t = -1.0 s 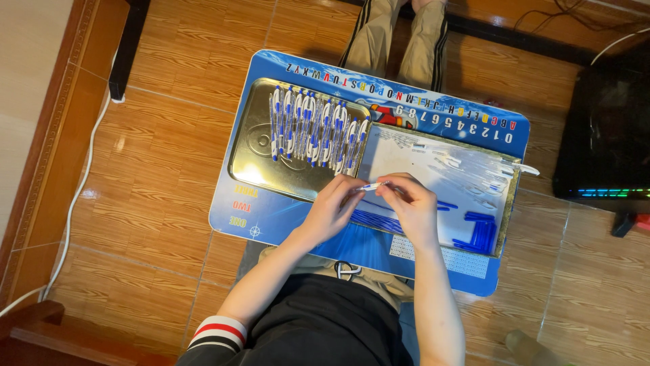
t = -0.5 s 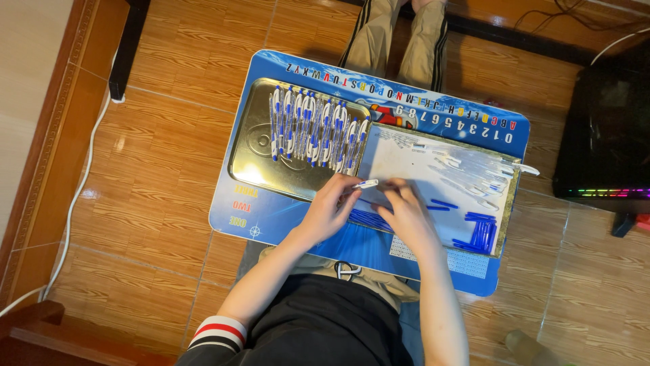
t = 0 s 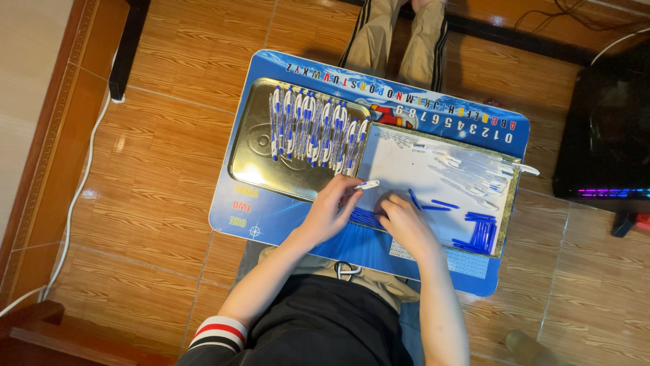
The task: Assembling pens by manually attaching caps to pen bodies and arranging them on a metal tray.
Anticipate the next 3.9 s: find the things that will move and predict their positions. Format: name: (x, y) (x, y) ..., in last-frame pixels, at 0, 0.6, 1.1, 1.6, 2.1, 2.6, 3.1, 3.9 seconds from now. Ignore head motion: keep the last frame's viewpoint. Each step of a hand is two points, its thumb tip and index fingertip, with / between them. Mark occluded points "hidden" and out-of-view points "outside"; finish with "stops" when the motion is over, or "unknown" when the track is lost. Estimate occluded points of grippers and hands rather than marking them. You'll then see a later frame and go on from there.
clear pen body with white grip: (360, 187) (352, 184) (354, 191) (350, 203) (350, 201) (350, 204) (351, 208) (348, 201)
thin blue ink refill: hidden hidden hidden (378, 205) (380, 203) (384, 206) (398, 207) hidden
left hand: (360, 193)/(364, 185) (347, 193)/(360, 170) (358, 195)/(369, 184) (363, 202)/(364, 201) (362, 202)/(363, 201) (364, 206)/(365, 203) (367, 211)/(369, 208) (363, 203)/(366, 196)
right hand: (381, 217)/(383, 216) (378, 219)/(381, 218) (380, 219)/(381, 218) (383, 208)/(379, 205) (392, 206)/(390, 204) (393, 208)/(392, 206) (399, 206)/(402, 206) (410, 220)/(418, 204)

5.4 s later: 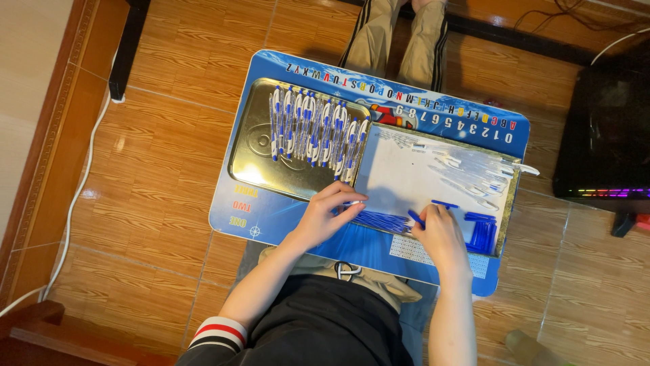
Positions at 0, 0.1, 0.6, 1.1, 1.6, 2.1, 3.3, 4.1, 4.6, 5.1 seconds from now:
clear pen body with white grip: (349, 203) (349, 203) (357, 216) (358, 216) (361, 215) (358, 209) (339, 198) (240, 127) (259, 124) (266, 124)
blue pen cap: (417, 219) (417, 219) (389, 216) (386, 219) (378, 215) hidden hidden hidden hidden hidden
left hand: (364, 205)/(367, 199) (364, 205)/(367, 200) (374, 218)/(380, 212) (373, 222)/(378, 215) (374, 222)/(378, 214) (369, 215)/(372, 204) (351, 206)/(349, 183) (242, 137)/(235, 139) (256, 145)/(256, 136) (263, 148)/(262, 137)
right hand: (419, 225)/(423, 223) (420, 226)/(424, 224) (388, 218)/(383, 212) (384, 218)/(380, 212) (385, 218)/(383, 212) (369, 225)/(367, 202) (394, 203)/(390, 191) (392, 204)/(386, 196) stops

